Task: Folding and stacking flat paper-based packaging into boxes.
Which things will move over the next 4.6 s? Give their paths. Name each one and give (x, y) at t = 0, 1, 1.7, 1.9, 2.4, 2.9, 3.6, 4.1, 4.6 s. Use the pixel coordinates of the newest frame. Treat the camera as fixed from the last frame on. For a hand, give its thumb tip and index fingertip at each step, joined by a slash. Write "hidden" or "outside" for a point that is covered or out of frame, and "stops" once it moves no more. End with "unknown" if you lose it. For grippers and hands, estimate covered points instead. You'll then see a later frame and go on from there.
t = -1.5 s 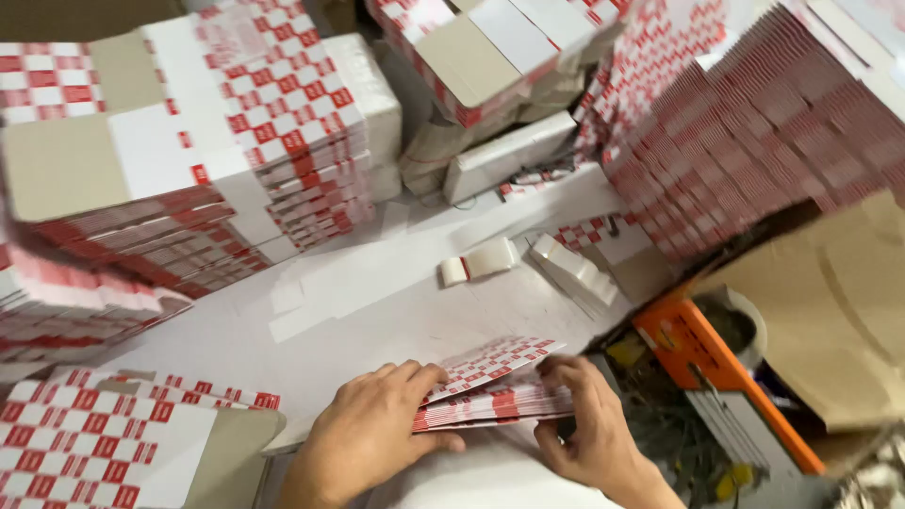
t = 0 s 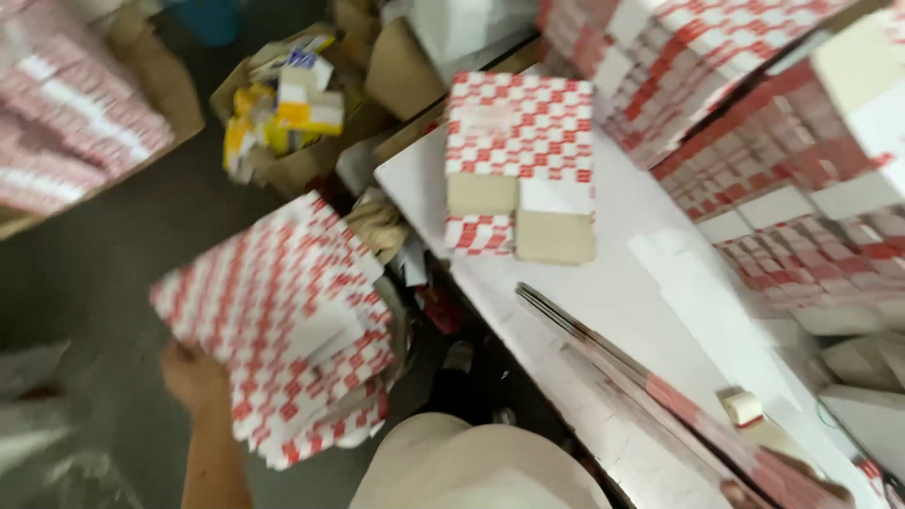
stack of red-and-white checkered flat cartons: (679, 410) (504, 162) (495, 201) (507, 205) (644, 346) (644, 375) (631, 352) (656, 350) (670, 352)
small stack of red-and-white checkered flat cartons: (519, 163) (453, 132) hidden hidden hidden hidden hidden hidden hidden
left hand: (182, 334)/(177, 335) (424, 146)/(410, 146) (442, 214)/(423, 192) (448, 254)/(432, 233) (451, 283)/(464, 300) (567, 270)/(581, 254) (575, 267)/(588, 239) (573, 239)/(573, 276) (822, 352)/(802, 353)
right hand: (777, 448)/(763, 421) (521, 196)/(554, 173) (553, 196)/(550, 204) (569, 212)/(585, 202) (663, 406)/(694, 332) (894, 425)/(792, 359) (804, 429)/(759, 377) (768, 414)/(870, 376) (800, 433)/(789, 409)

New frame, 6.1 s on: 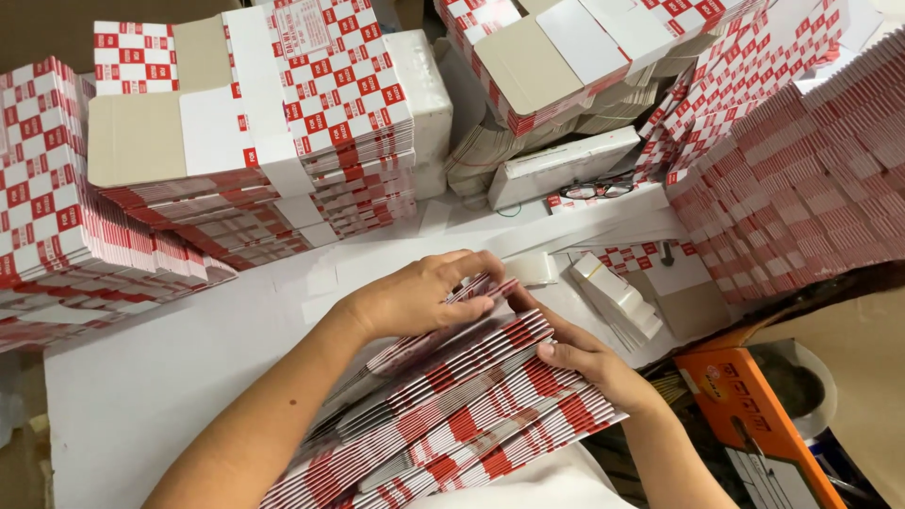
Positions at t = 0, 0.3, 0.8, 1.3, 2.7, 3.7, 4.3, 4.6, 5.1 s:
stack of red-and-white checkered flat cartons: (460, 417) (436, 417) (419, 469) (433, 409) (421, 412) (443, 409) (443, 415) (438, 399) (449, 408)
red-and-white checkered flat carton: (431, 328) (422, 348) (429, 338) (88, 464) hidden hidden hidden hidden hidden
left hand: (498, 315)/(502, 282) (492, 300)/(519, 274) (460, 294)/(496, 233) outside (267, 406)/(297, 374) (311, 433)/(307, 380) (294, 413)/(332, 407) (300, 406)/(337, 382) (331, 446)/(342, 412)
right hand: (539, 346)/(516, 295) (554, 430)/(509, 305) (532, 474)/(456, 368) (494, 400)/(463, 332) outside/(408, 414) (554, 263)/(485, 265) (568, 293)/(513, 279) (576, 295)/(524, 271) (513, 401)/(519, 283)

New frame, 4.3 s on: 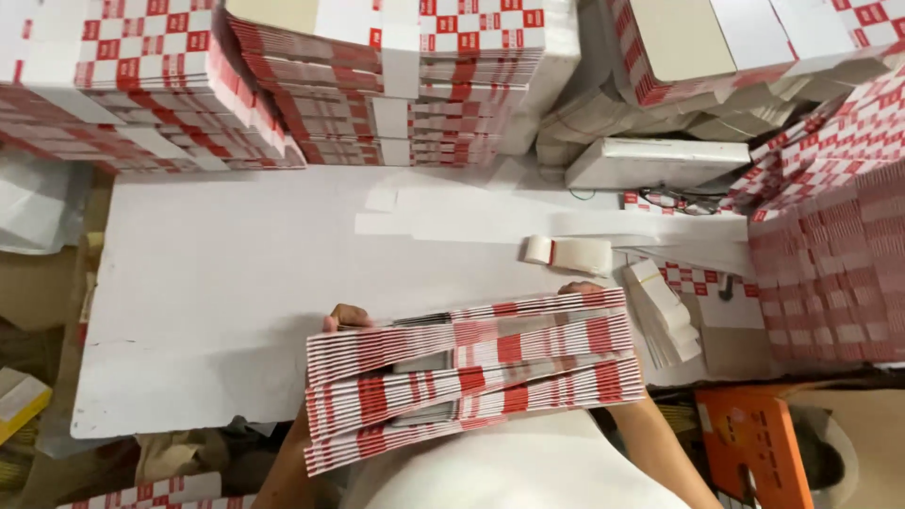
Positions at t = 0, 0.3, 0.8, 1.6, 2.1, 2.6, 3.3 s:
stack of red-and-white checkered flat cartons: (471, 375) (474, 357) (486, 369) (478, 385) (483, 383) (490, 381) (496, 363)
left hand: (328, 319)/(364, 327) (337, 314)/(377, 305) (361, 360)/(380, 334) (358, 314)/(412, 334) (338, 356)/(376, 331) (392, 443)/(373, 340) (399, 434)/(348, 332)
right hand: (648, 300)/(586, 269) (662, 304)/(604, 264) (595, 379)/(643, 260) (622, 308)/(586, 269) (613, 300)/(585, 268) (658, 321)/(585, 289) (612, 308)/(570, 282)

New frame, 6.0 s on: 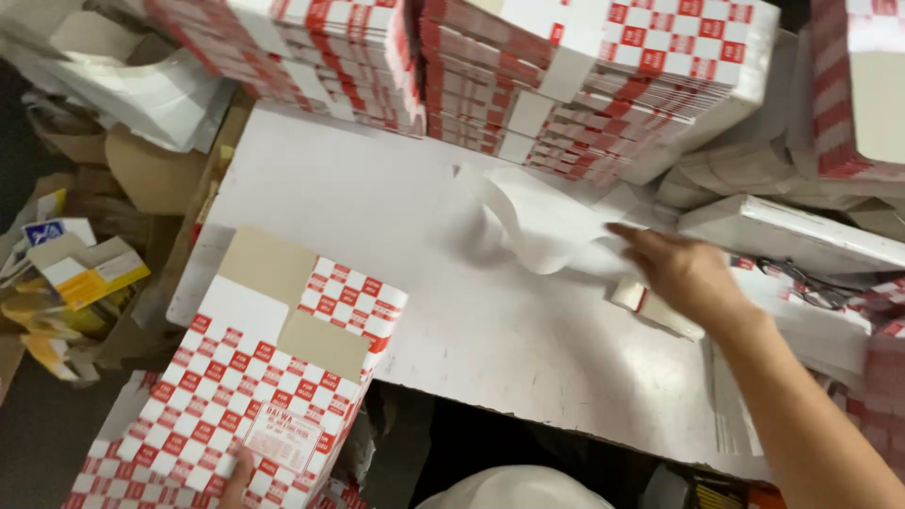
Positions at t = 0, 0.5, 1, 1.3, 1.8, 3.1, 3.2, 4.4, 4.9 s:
stack of red-and-white checkered flat cartons: hidden hidden (320, 371) (295, 363) (288, 361) (279, 359) (286, 357) (324, 349) (490, 306)
long white paper strip: (537, 240) (505, 300) (442, 301) (427, 289) (447, 269) (450, 307) (451, 306) (420, 397) (420, 397)
right hand: (622, 259)/(605, 228) (533, 363)/(526, 314) (474, 358)/(456, 322) (465, 324)/(456, 289) (461, 302)/(463, 267) (467, 350)/(485, 292) (428, 292)/(432, 240) (416, 324)/(393, 253) (577, 338)/(581, 266)

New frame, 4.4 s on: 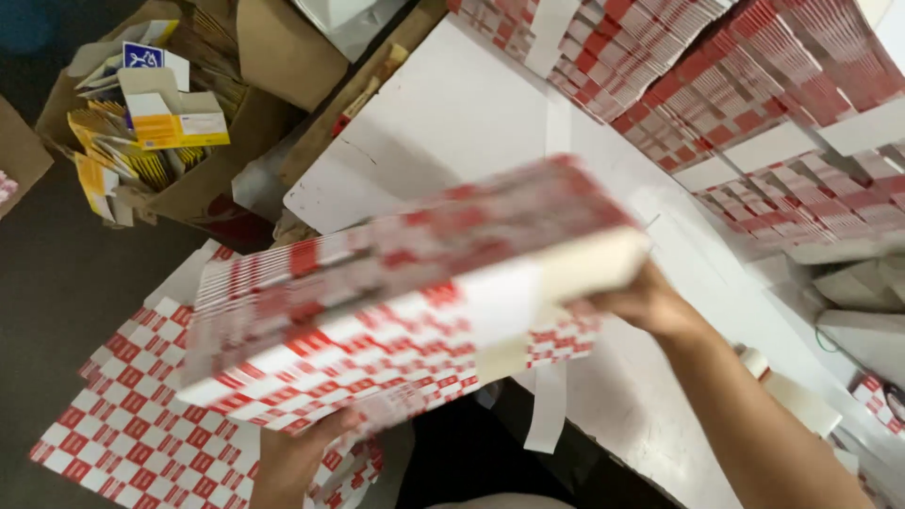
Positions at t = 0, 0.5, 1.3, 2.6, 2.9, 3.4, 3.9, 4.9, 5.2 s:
stack of red-and-white checkered flat cartons: (417, 304) (607, 325) (592, 252) (570, 257) stops
long white paper strip: (549, 389) (549, 389) (549, 389) (572, 388) (598, 323) (591, 304) (575, 295) (567, 293) (581, 239)
left hand: (361, 413)/(340, 369) (480, 329)/(471, 275) (517, 273)/(491, 241) (606, 231)/(585, 180) (608, 226)/(596, 214) (589, 275)/(575, 263) (589, 269)/(572, 256) (581, 265)/(586, 208) (582, 263)/(568, 191)
right hand: (576, 312)/(565, 231) (708, 389)/(728, 318) (714, 227)/(698, 225) (582, 418)/(558, 390) (584, 315)/(595, 304) (583, 302)/(607, 278) (531, 377)/(529, 364) (563, 173)/(569, 140) (593, 212)/(621, 158)

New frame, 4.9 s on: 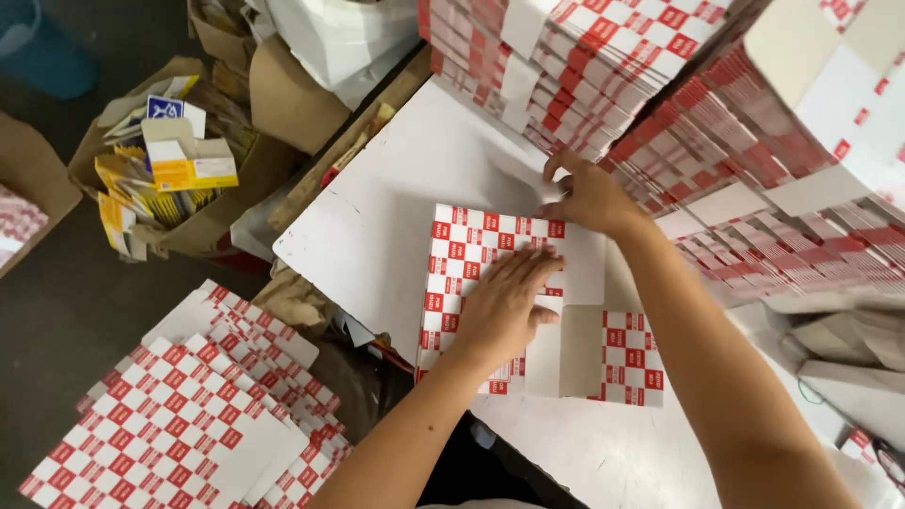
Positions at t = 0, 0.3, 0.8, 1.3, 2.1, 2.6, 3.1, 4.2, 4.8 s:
long white paper strip: (544, 339) (553, 290) (548, 297) (542, 307) (556, 285) stops
bundle of cream tape strips with red band: (782, 450) (782, 450) (782, 450) (782, 450) (782, 450) (782, 450) (765, 404) (734, 339) (734, 348)
left hand: (556, 314)/(558, 259) (557, 313)/(540, 244) (556, 307)/(552, 291) (555, 313)/(551, 302) (553, 388)/(566, 321) (564, 385)/(569, 315) (561, 391)/(567, 319) stops
right hand: (541, 218)/(547, 186) (565, 263)/(588, 214) (589, 287)/(564, 242) (571, 245)/(536, 217) (549, 348)/(592, 272) (803, 483)/(795, 464) (768, 429)/(781, 409) (726, 379)/(714, 359) (712, 390)/(716, 375)

